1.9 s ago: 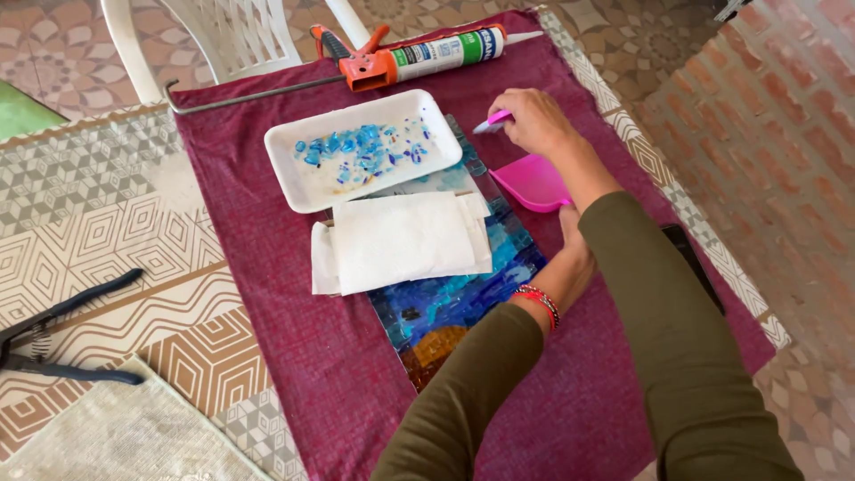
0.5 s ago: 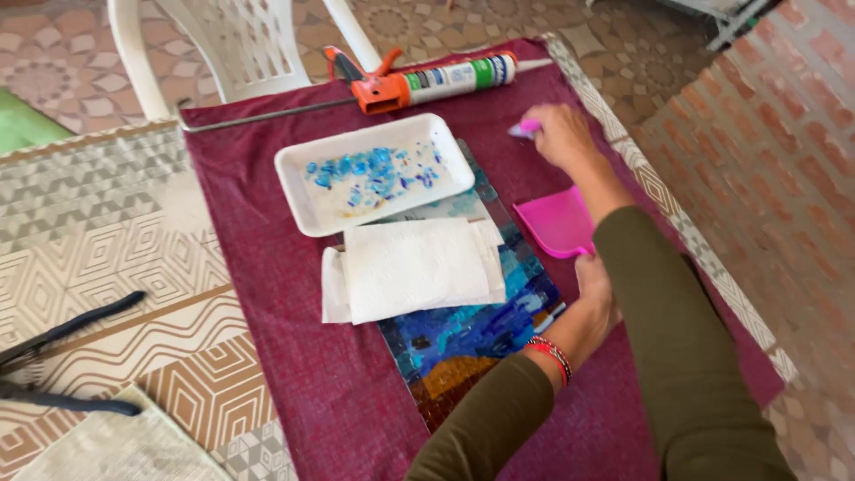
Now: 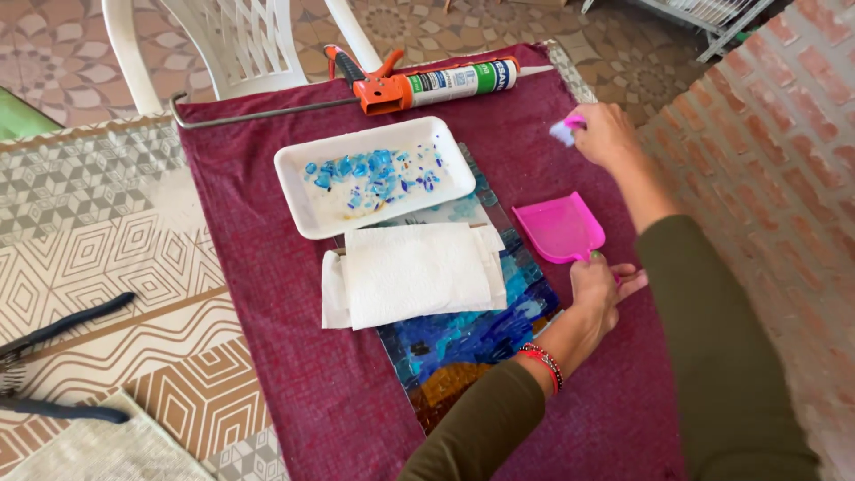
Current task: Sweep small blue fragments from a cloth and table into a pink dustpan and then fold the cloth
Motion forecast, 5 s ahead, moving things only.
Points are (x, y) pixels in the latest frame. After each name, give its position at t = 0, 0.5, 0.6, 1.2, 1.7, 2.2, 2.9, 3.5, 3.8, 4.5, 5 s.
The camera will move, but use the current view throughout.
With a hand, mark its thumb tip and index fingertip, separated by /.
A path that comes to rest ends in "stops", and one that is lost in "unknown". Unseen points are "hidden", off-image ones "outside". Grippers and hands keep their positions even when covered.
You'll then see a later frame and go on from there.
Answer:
small pink hand brush: (568, 127) (557, 162) (593, 186) (541, 121) (559, 122) (568, 182) (577, 192) (577, 192) (577, 192) (577, 192) (587, 197)
left hand: (597, 252)/(604, 259) (600, 262)/(610, 269) (600, 266)/(608, 267) (592, 259)/(597, 266) (592, 258)/(592, 266) (596, 256)/(626, 272) (601, 263)/(600, 271) (601, 257)/(607, 271) (605, 260)/(612, 274) (592, 261)/(604, 270) (601, 263)/(604, 272)
right hand: (577, 127)/(567, 118) (574, 158)/(558, 158) (609, 170)/(583, 174) (545, 126)/(536, 123) (569, 123)/(558, 114) (579, 169)/(556, 165) (549, 119)/(549, 109) (549, 115)/(545, 115) (551, 118)/(548, 119) (541, 126)/(538, 126) (602, 189)/(592, 185)

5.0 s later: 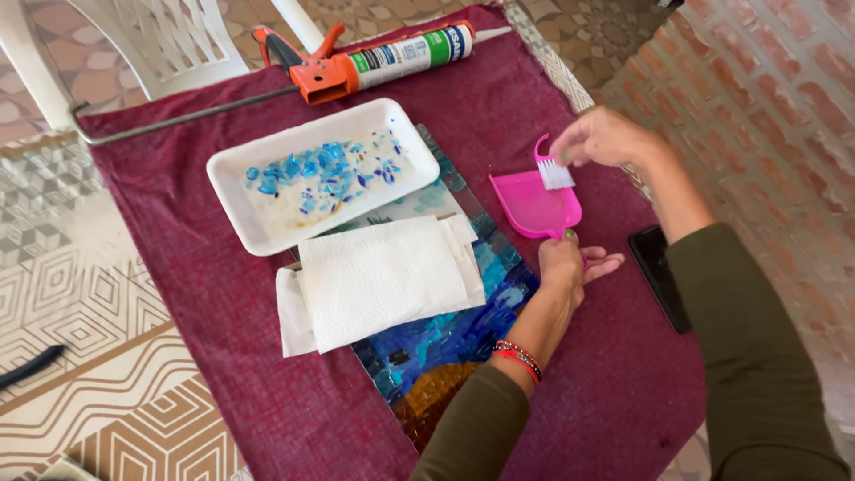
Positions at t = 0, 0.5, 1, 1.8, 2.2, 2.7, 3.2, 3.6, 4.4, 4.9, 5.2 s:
pink dustpan: (536, 204) (527, 207) (538, 214) (575, 322) (576, 369) (580, 396) (618, 308) (572, 254) (557, 259) (536, 457) outside
small pink hand brush: (552, 167) (550, 130) (534, 184) (590, 161) (518, 186) (568, 218) (605, 164) (542, 188) (572, 244) (692, 332) (669, 389)
left hand: (571, 233)/(575, 241) (563, 235)/(569, 237) (569, 238)/(571, 241) (592, 376)/(597, 380) (593, 432)/(597, 434) (602, 462)/(605, 469) (650, 363)/(652, 365) (618, 282)/(621, 285) (604, 285)/(612, 287) outside outside
right hand: (565, 159)/(555, 155) (540, 127)/(544, 117) (533, 187)/(523, 170) (589, 173)/(594, 157) (519, 201)/(517, 190) (582, 237)/(573, 226) (612, 184)/(612, 168) (554, 200)/(542, 177) (582, 246)/(568, 236) (715, 348)/(712, 335) (679, 428)/(673, 405)

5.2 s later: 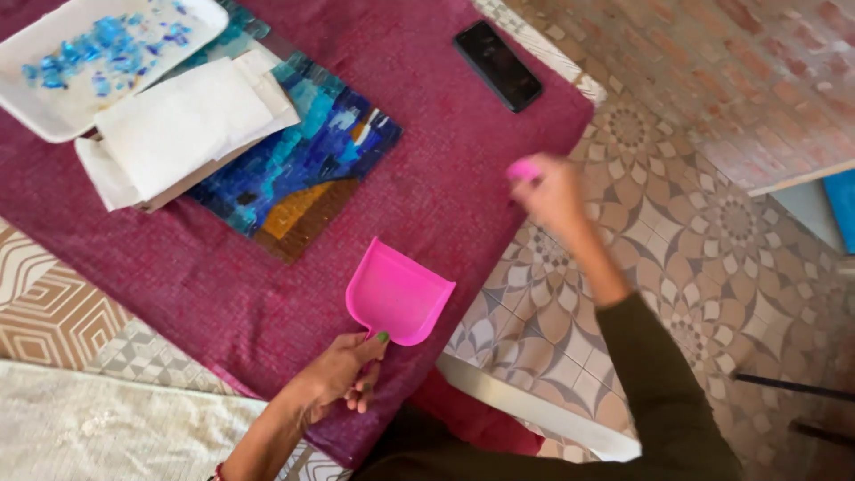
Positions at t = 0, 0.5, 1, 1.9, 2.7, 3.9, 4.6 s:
pink dustpan: (398, 294) (397, 297) (292, 347) (290, 413) (292, 410) outside outside
small pink hand brush: (522, 171) (494, 197) (426, 148) (331, 388) (437, 182) outside outside
left hand: (387, 338)/(375, 364) (387, 340)/(377, 363) (285, 399)/(262, 442) (272, 476)/outside (268, 478)/outside outside outside
right hand: (519, 191)/(510, 174) (493, 222)/(487, 215) (421, 164)/(419, 158) (338, 389)/(330, 374) (436, 189)/(434, 190) outside outside

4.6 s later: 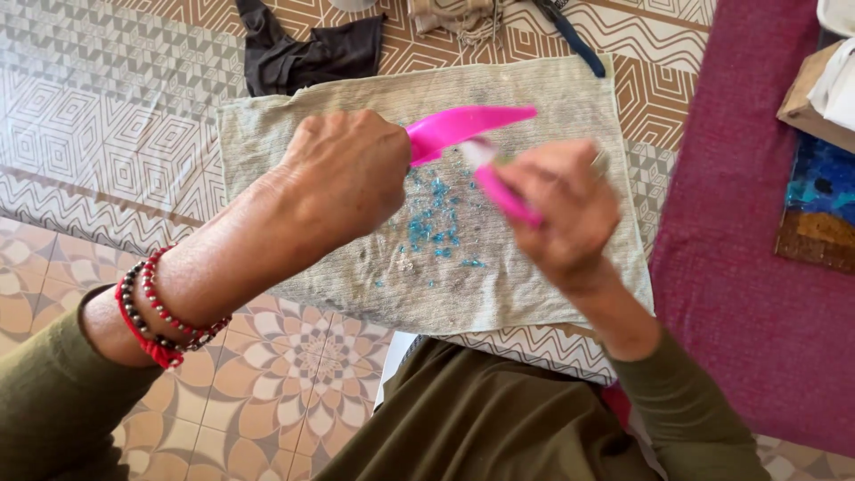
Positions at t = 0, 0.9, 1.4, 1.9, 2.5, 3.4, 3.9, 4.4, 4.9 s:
pink dustpan: (457, 128) (440, 154) (549, 203) (605, 184) (596, 189) (596, 189) (596, 189) (622, 186) (675, 74)
small pink hand brush: (494, 180) (492, 181) (680, 218) (727, 97) (777, 73) (720, 327) outside (759, 10) outside
maroon cloth: (782, 200) (782, 200) (782, 200) (782, 200) (782, 200) outside outside stops
left hand: (382, 171)/(370, 196) (391, 202)/(378, 224) (514, 231)/(506, 268) (569, 195)/(546, 214) (612, 87)/(605, 96) outside (675, 13)/(680, 0) (572, 209)/(572, 159) (628, 111)/(621, 75)
right hand: (488, 179)/(493, 167) (483, 179)/(485, 175) (711, 203)/(706, 189) (693, 115)/(717, 112) (775, 99)/(771, 90) (730, 327)/(733, 330) outside (757, 7)/(747, 14) outside/(749, 11)

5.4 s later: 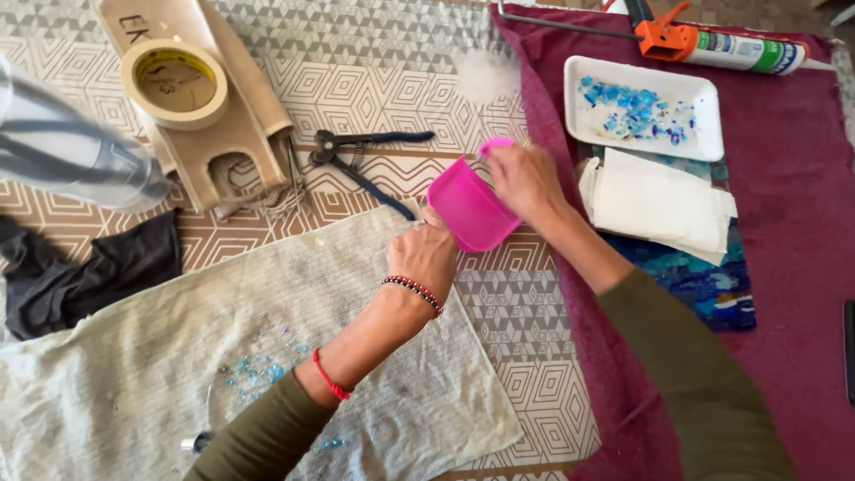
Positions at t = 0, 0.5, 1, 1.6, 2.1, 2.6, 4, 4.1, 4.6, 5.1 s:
pink dustpan: (469, 208) (456, 213) (451, 211) (397, 364) (387, 346) (403, 314) (425, 148) (424, 147) (361, 182) (342, 186)
small pink hand brush: (490, 151) (483, 117) (462, 180) (348, 143) (558, 186) (807, 360) (439, 87) (461, 52) outside (319, 29)
dark-handled tile nippers: (357, 156) (357, 156) (357, 156) (356, 162) (549, 235) (766, 387) hidden hidden hidden hidden
left hand: (435, 248)/(423, 215) (432, 262)/(412, 231) (432, 262)/(412, 226) (378, 427)/(338, 382) (361, 403)/(338, 355) (377, 377)/(352, 332) (405, 193)/(400, 198) (404, 197)/(400, 200) (357, 227)/(348, 237) (339, 226)/(327, 239)
right hand: (493, 162)/(500, 170) (478, 128)/(483, 141) (463, 180)/(471, 187) (351, 198)/(354, 151) (535, 232)/(554, 158) (756, 372)/(832, 358) (444, 105)/(450, 107) (452, 76)/(466, 89) outside (320, 39)/(310, 48)

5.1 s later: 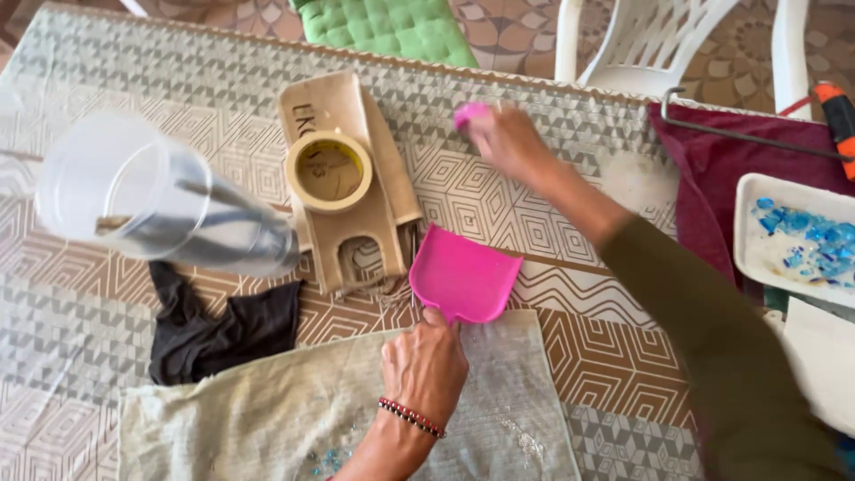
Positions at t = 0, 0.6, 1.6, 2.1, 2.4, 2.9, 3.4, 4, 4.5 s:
pink dustpan: (462, 275) (461, 301) (514, 356) outside outside outside outside outside outside
small pink hand brush: (469, 116) (467, 243) (682, 370) outside outside outside outside outside outside
left hand: (452, 319)/(437, 328) (451, 348)/(429, 349) (471, 412)/(454, 388) outside outside outside outside outside outside
right hand: (467, 125)/(456, 133) (479, 240)/(462, 246) (692, 391)/(677, 357) outside outside outside outside outside outside

